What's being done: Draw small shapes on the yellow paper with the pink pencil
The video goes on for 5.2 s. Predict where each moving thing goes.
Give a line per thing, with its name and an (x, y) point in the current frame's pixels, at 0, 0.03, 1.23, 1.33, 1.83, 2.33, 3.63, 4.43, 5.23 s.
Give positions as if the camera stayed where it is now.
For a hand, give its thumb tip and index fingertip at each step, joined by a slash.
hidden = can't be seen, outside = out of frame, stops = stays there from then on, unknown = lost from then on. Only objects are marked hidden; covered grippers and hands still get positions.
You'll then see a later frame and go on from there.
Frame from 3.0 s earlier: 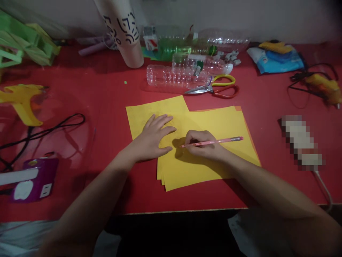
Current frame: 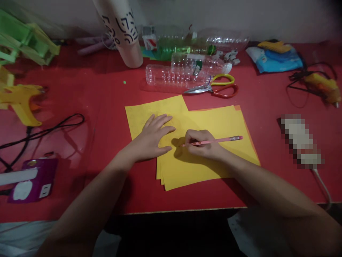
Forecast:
pink pencil: (213, 141) (213, 141) (212, 142) (212, 142) (215, 140) (215, 142) (219, 140) (195, 141) (224, 122)
yellow paper sheet with small drawings: (161, 127) (161, 127) (161, 127) (161, 127) (161, 127) (161, 127) (161, 127) (167, 146) (174, 156)
left hand: (172, 147)/(175, 132) (172, 147)/(174, 132) (171, 147)/(174, 132) (171, 147)/(174, 132) (172, 147)/(175, 132) (172, 147)/(175, 132) (171, 146)/(174, 132) (170, 138)/(176, 127) (174, 148)/(178, 132)
right hand: (186, 145)/(191, 147) (186, 145)/(190, 147) (184, 144)/(190, 146) (185, 144)/(190, 146) (188, 142)/(193, 145) (188, 143)/(193, 145) (189, 135)/(192, 138) (181, 143)/(176, 131) (199, 117)/(198, 121)

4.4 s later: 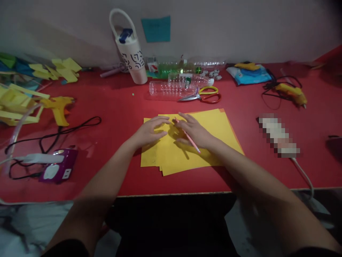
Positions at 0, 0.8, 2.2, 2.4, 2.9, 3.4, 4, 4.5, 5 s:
pink pencil: (188, 136) (208, 118) (204, 124) (205, 124) (205, 125) (205, 124) stops
yellow paper sheet with small drawings: (165, 141) (171, 150) stops
left hand: (167, 133)/(172, 125) (171, 143)/(174, 131) (174, 145)/(179, 135) stops
right hand: (177, 139)/(172, 129) (189, 116)/(189, 119) (185, 128)/(188, 129) (185, 128)/(188, 129) (185, 128)/(189, 129) (185, 125)/(189, 127) (185, 125)/(190, 126) stops

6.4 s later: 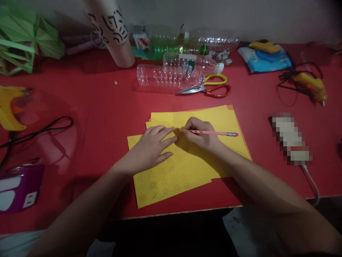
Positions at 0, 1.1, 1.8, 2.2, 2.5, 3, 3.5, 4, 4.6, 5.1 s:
pink pencil: (209, 132) (215, 131) (213, 136) (211, 137) (210, 135) (217, 123) (213, 122) (212, 128) stops
yellow paper sheet with small drawings: (168, 159) (168, 160) (168, 160) (168, 160) (167, 160) (163, 152) (166, 152) (164, 154) stops
left hand: (171, 151)/(177, 138) (171, 152)/(177, 138) (171, 152)/(177, 138) (171, 151)/(177, 138) (171, 152)/(177, 138) (169, 142)/(174, 132) (178, 155)/(178, 135) (167, 141)/(173, 136) (165, 141)/(176, 135) (166, 141)/(176, 135)
right hand: (183, 131)/(188, 134) (189, 129)/(194, 132) (187, 133)/(191, 136) (186, 136)/(189, 138) (186, 133)/(190, 135) (192, 118)/(197, 119) (191, 125)/(193, 122) (188, 131)/(191, 131) stops

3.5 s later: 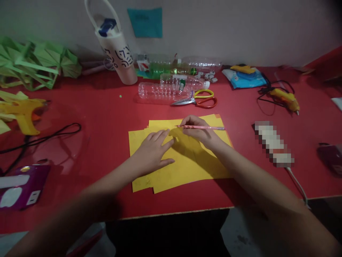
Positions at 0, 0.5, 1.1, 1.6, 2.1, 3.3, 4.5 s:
left hand: (173, 158)/(173, 140) (163, 145)/(168, 141) (161, 145)/(171, 140) (162, 145)/(171, 140) (162, 145)/(172, 140) (162, 144)/(172, 141) (162, 148)/(174, 140)
right hand: (182, 130)/(184, 127) (181, 135)/(183, 135) (181, 135)/(185, 137) (180, 135)/(184, 137) (181, 132)/(184, 135) (183, 134)/(189, 135) (182, 135)/(186, 136)

